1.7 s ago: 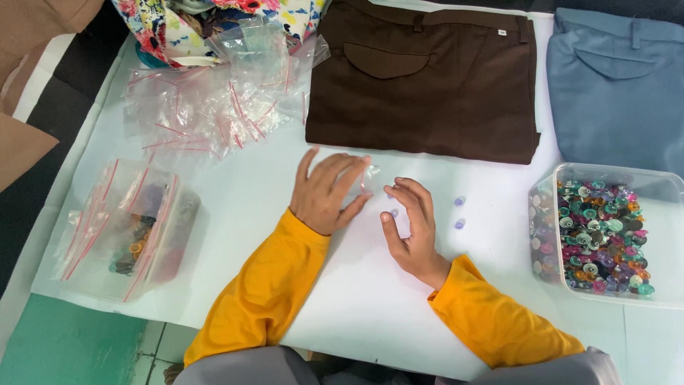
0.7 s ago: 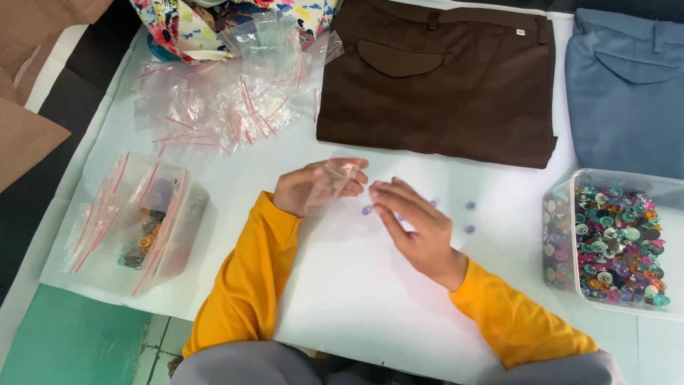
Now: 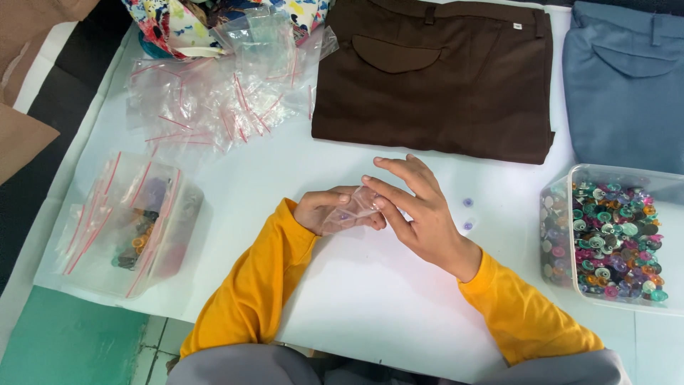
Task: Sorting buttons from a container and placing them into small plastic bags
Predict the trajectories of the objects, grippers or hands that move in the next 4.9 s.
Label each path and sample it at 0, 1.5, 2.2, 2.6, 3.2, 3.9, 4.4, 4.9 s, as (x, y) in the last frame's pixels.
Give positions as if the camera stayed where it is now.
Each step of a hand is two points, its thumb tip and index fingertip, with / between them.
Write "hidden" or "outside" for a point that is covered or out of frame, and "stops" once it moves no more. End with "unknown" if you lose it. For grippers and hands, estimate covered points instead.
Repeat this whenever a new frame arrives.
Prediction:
small clear zip bag: (351, 211) (323, 163) (360, 217) (352, 191) (337, 173) (364, 218) (345, 178) (360, 195)
translucent purple button: hidden (334, 186) (366, 232) hidden hidden hidden hidden hidden
translucent purple button: (398, 212) (398, 212) (398, 212) (398, 212) (390, 231) (380, 199) hidden hidden
translucent purple button: (434, 218) (434, 218) hidden hidden hidden hidden (430, 218) (413, 186)
left hand: (345, 201)/(382, 200) (300, 145)/(344, 133) (351, 195)/(397, 199) (326, 169)/(379, 170) (310, 155)/(359, 147) (359, 200)/(396, 201) (323, 156)/(368, 150) (343, 173)/(390, 171)
right hand: (379, 196)/(366, 180) (370, 220)/(360, 221) (385, 197)/(373, 188) (400, 196)/(391, 168) (389, 235)/(387, 238) (382, 204)/(375, 196) (431, 227)/(426, 197) (411, 192)/(412, 184)

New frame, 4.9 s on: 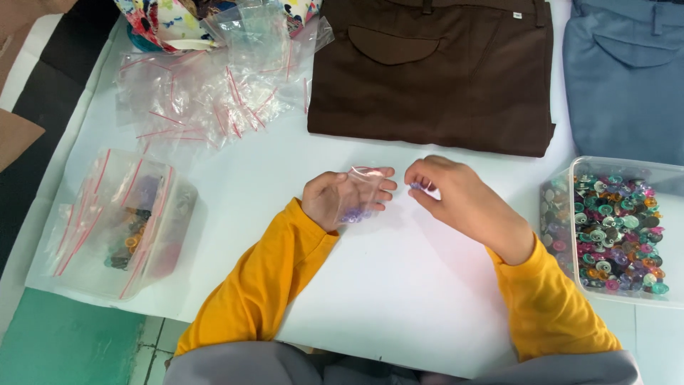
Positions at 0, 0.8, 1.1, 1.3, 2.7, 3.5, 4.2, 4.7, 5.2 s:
small clear zip bag: (360, 196) (368, 216) (354, 186) (351, 182) (403, 193) (402, 162) (391, 165) (383, 165) (382, 166)
left hand: (343, 174)/(391, 170) (354, 198)/(401, 202) (335, 165)/(378, 159) (329, 161)/(375, 154) (382, 190)/(394, 183) (382, 191)/(384, 183) (388, 203)/(385, 192) (387, 200)/(382, 192) (388, 200)/(380, 186)
right hand: (413, 193)/(413, 184) (420, 188)/(408, 176) (459, 223)/(468, 181) (466, 223)/(452, 206) (411, 192)/(416, 189) (399, 169)/(396, 164) (393, 180)/(394, 177) (397, 187)/(394, 178) (393, 191)/(393, 181)

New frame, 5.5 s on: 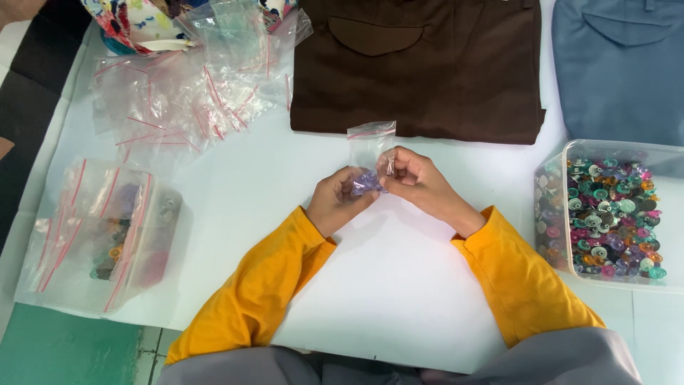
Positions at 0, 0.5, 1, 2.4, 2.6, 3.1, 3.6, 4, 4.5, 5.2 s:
small clear zip bag: (370, 158) (375, 153) (374, 154) (380, 157) (377, 161) (376, 164) (376, 165) (375, 165) (382, 167) (375, 194)
left hand: (377, 193)/(371, 180) (375, 184)/(368, 173) (363, 179)/(363, 175) (375, 193)/(373, 178) (374, 196)/(372, 186) (375, 196)/(375, 184) (369, 183)/(369, 177) (367, 180)/(366, 182) (366, 186)/(362, 181) (353, 168)/(355, 170)
right hand: (382, 183)/(379, 173) (380, 180)/(378, 165) (383, 169)/(377, 161) (378, 179)/(378, 163) (379, 184)/(380, 166) (375, 190)/(376, 172) (379, 184)/(381, 171) (375, 186)/(374, 174) (380, 180)/(379, 170) (386, 168)/(390, 174)

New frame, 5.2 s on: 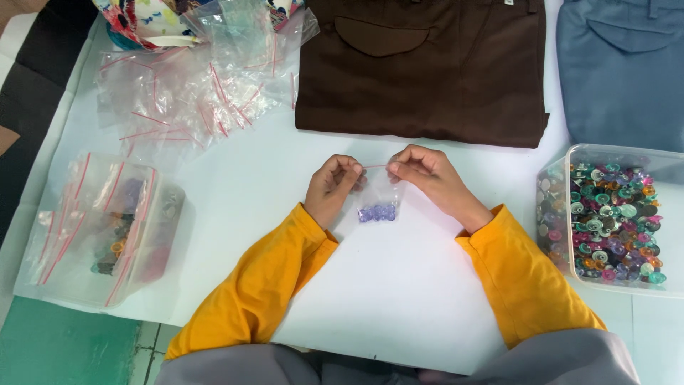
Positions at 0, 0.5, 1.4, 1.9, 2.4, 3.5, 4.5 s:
small clear zip bag: (378, 194) (379, 196) (378, 200) (376, 195) (379, 202) (378, 197) (365, 200)
left hand: (357, 167)/(359, 170) (360, 170)/(358, 176) (368, 175)/(364, 175) (361, 167)/(362, 172) (373, 181)/(370, 178) (363, 172)/(360, 176) (364, 192)/(363, 191)
right hand: (390, 168)/(394, 174) (389, 172)/(391, 173) (384, 179)/(384, 177) (389, 171)/(391, 175) (378, 182)/(380, 178) (390, 169)/(389, 171) (372, 190)/(369, 195)

